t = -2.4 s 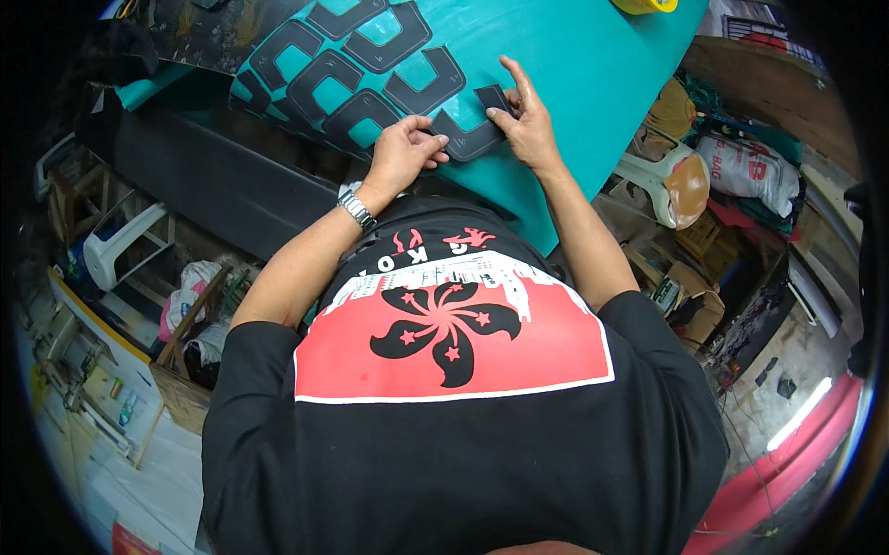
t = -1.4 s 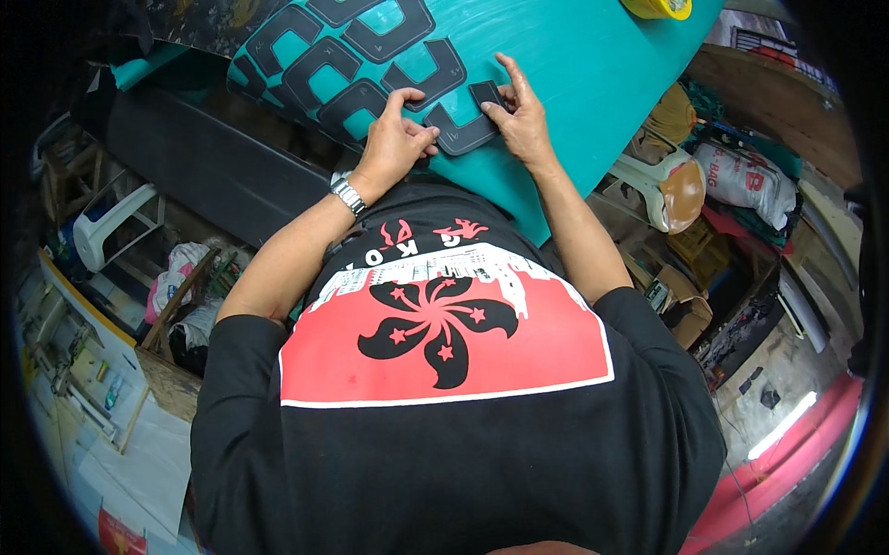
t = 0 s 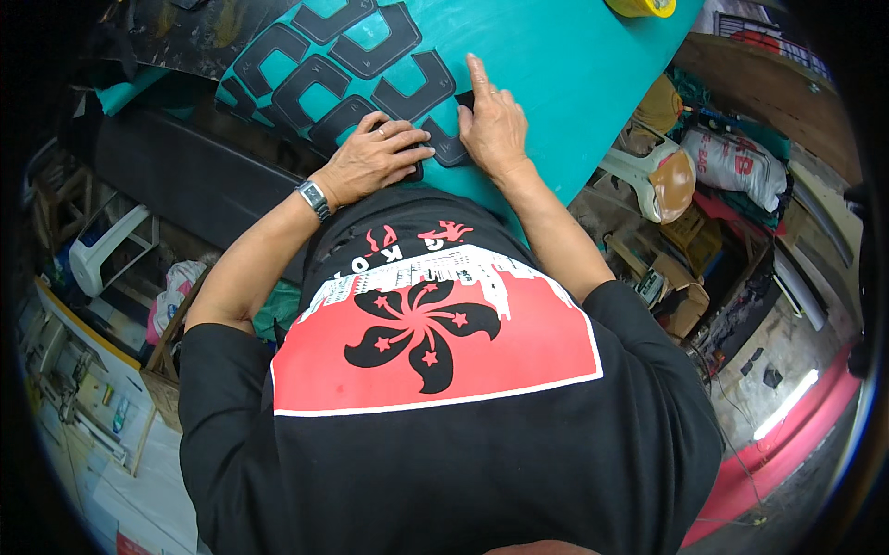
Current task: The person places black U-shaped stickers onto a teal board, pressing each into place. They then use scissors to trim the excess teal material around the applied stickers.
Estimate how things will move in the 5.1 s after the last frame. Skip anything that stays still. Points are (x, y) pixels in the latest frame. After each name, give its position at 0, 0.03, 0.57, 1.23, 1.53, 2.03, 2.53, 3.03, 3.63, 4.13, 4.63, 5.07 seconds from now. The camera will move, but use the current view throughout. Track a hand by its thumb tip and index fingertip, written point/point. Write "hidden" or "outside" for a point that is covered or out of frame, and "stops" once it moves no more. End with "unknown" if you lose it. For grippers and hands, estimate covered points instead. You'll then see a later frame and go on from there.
black U-shaped sticker: (453, 151) (452, 150) (462, 127) stops
left hand: (413, 169)/(433, 148) (413, 169)/(432, 149) (411, 163)/(432, 142) (353, 80)/(344, 47) (339, 60)/(323, 23) (185, 30)/(170, 28) outside outside outside outside outside outside
right hand: (462, 112)/(471, 60) (466, 107)/(480, 56) (405, 104)/(410, 55) (401, 109)/(408, 59) (378, 95)/(396, 33) (194, 15)/outside unknown

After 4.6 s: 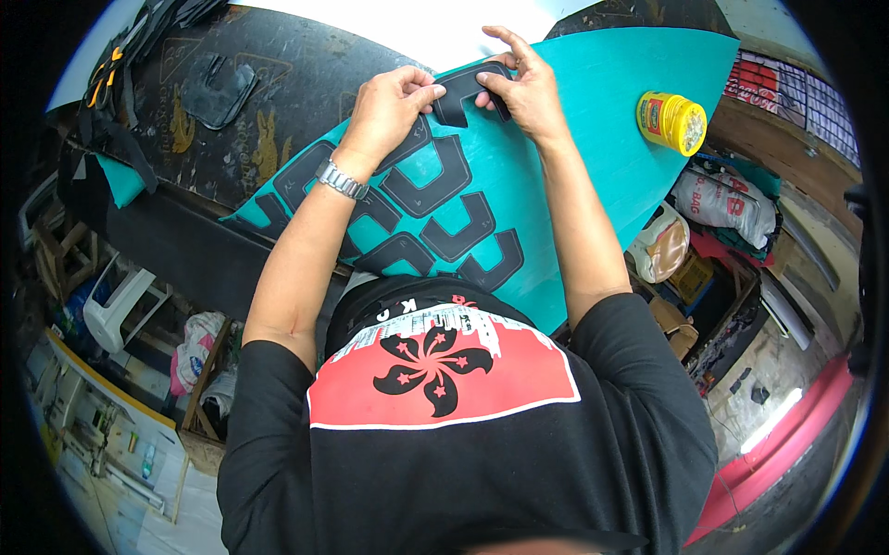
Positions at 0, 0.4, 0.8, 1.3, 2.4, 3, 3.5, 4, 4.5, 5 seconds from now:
black U-shaped sticker: hidden hidden hidden hidden hidden hidden hidden outside (480, 178) (498, 139)
left hand: (442, 91)/(431, 91) (443, 93)/(439, 92) (434, 100)/(428, 92) (433, 98)/(419, 72) (452, 177)/(457, 138) (216, 122)/(175, 120) (224, 118)/(187, 119) (247, 103)/(234, 92) (474, 207)/(474, 189) (480, 169)/(465, 143)
right hand: (478, 79)/(484, 30) (477, 76)/(479, 28) (470, 81)/(480, 29) (468, 83)/(479, 30) (437, 62)/(469, 10) (226, 119)/(190, 101) (220, 112)/(191, 94) outside (501, 171)/(519, 116) (514, 136)/(516, 86)

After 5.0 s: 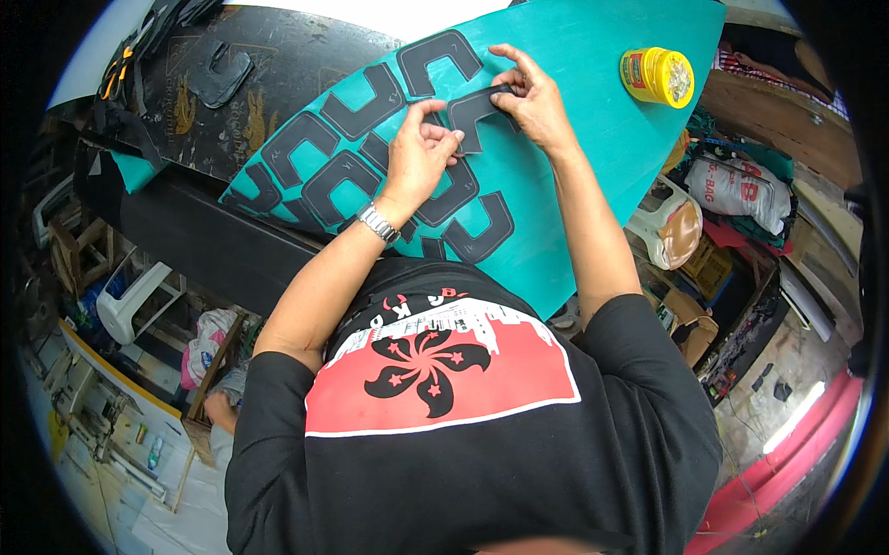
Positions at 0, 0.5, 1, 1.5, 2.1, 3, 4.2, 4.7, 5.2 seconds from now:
black U-shaped sticker: hidden hidden hidden hidden hidden hidden (246, 65) (490, 140) (504, 142)
left hand: (460, 134)/(446, 112) (455, 128)/(438, 94) (427, 130)/(424, 100) (457, 188)/(465, 135) (459, 176)/(463, 141) (235, 111)/(207, 104) (246, 91)/(238, 78) (380, 107)/(382, 84) (475, 159)/(474, 132)
right hand: (493, 100)/(489, 52) (481, 88)/(474, 44) (478, 87)/(472, 45) (486, 90)/(487, 44) (513, 71)/(528, 20) (288, 67)/(270, 32) (260, 34)/(254, 18) (519, 135)/(520, 85) (522, 138)/(534, 105)

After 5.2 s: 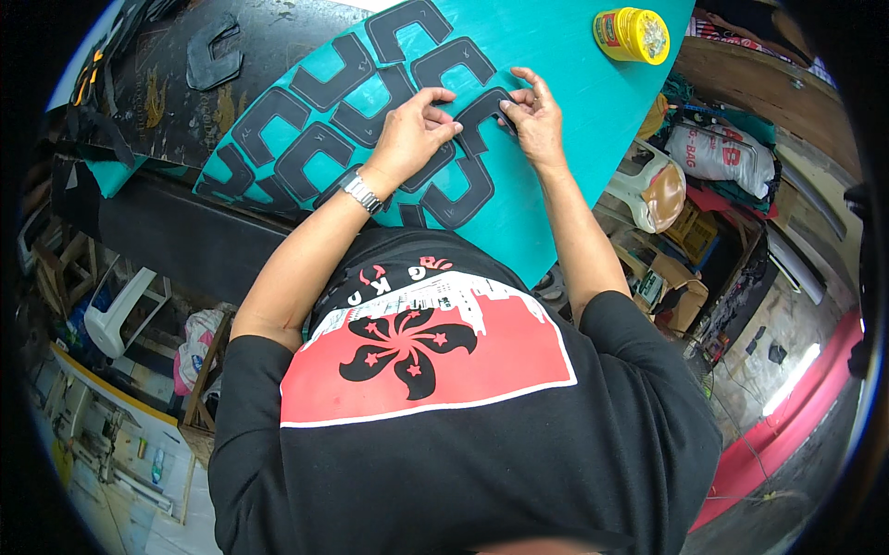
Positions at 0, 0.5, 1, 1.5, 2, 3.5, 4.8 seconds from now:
black U-shaped sticker: hidden hidden hidden hidden hidden (217, 62) (512, 134)
yellow jar: (631, 35) (631, 35) (631, 35) (631, 35) (635, 34) (621, 13) hidden
left hand: (453, 126)/(450, 99) (450, 115)/(448, 93) (441, 121)/(442, 97) (310, 88)/(285, 58) (304, 54)/(286, 57) (230, 80)/(198, 67) (487, 159)/(481, 138)
right hand: (499, 103)/(510, 70) (496, 101)/(508, 69) (489, 102)/(511, 59) (433, 95)/(471, 38) (619, 22)/(697, 39) (232, 71)/(210, 44) (529, 129)/(539, 91)

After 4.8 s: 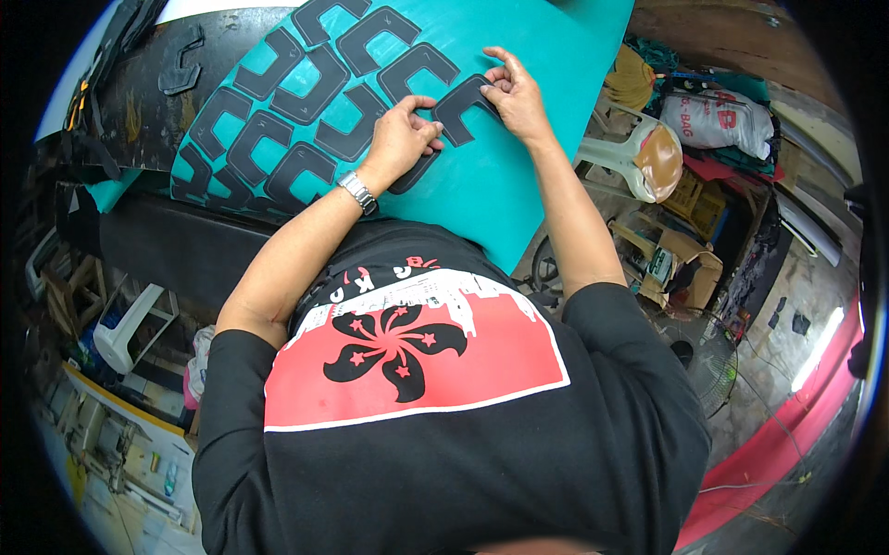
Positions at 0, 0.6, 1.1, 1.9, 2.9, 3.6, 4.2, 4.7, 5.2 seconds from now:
black U-shaped sticker: (463, 97) (467, 96) (458, 103) (458, 108) (455, 107) (455, 107) (408, 164) (452, 106) (458, 96)
left hand: (439, 125)/(433, 108) (445, 115)/(438, 116) (432, 118)/(426, 122) (434, 172)/(448, 134) (436, 150)/(435, 104) (431, 147)/(436, 100) (420, 141)/(428, 93) (417, 122)/(421, 111) (432, 111)/(434, 106)
right hand: (480, 90)/(483, 51) (486, 85)/(495, 44) (475, 90)/(483, 54) (474, 95)/(485, 57) (476, 101)/(482, 67) (470, 104)/(476, 66) (438, 170)/(423, 131) (468, 99)/(469, 52) (474, 93)/(476, 44)

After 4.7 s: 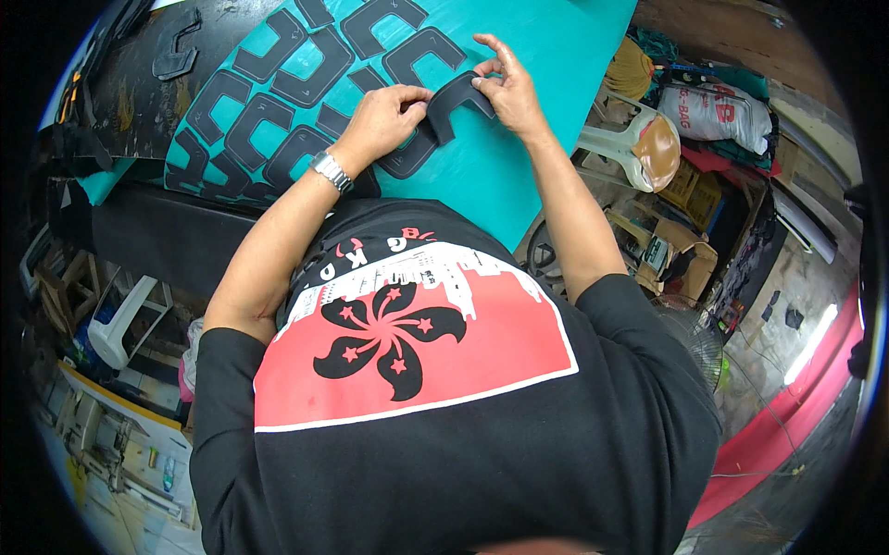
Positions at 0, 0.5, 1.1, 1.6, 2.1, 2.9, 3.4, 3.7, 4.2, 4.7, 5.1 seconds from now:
left hand: (421, 106)/(425, 95) (436, 95)/(438, 90) (416, 109)/(419, 93) (417, 142)/(427, 123) (416, 143)/(427, 123) (446, 117)/(449, 133) (443, 116)/(447, 130) (444, 115)/(447, 130) (441, 162)/(435, 172) (431, 149)/(442, 117) (430, 175)/(453, 137)
right hand: (473, 84)/(475, 37) (480, 79)/(482, 29) (471, 82)/(474, 38) (482, 90)/(482, 44) (481, 78)/(484, 37) (479, 83)/(485, 44) (473, 83)/(478, 48) (473, 83)/(479, 46) (466, 100)/(459, 52) (456, 164)/(445, 128) (451, 42)/(486, 3)

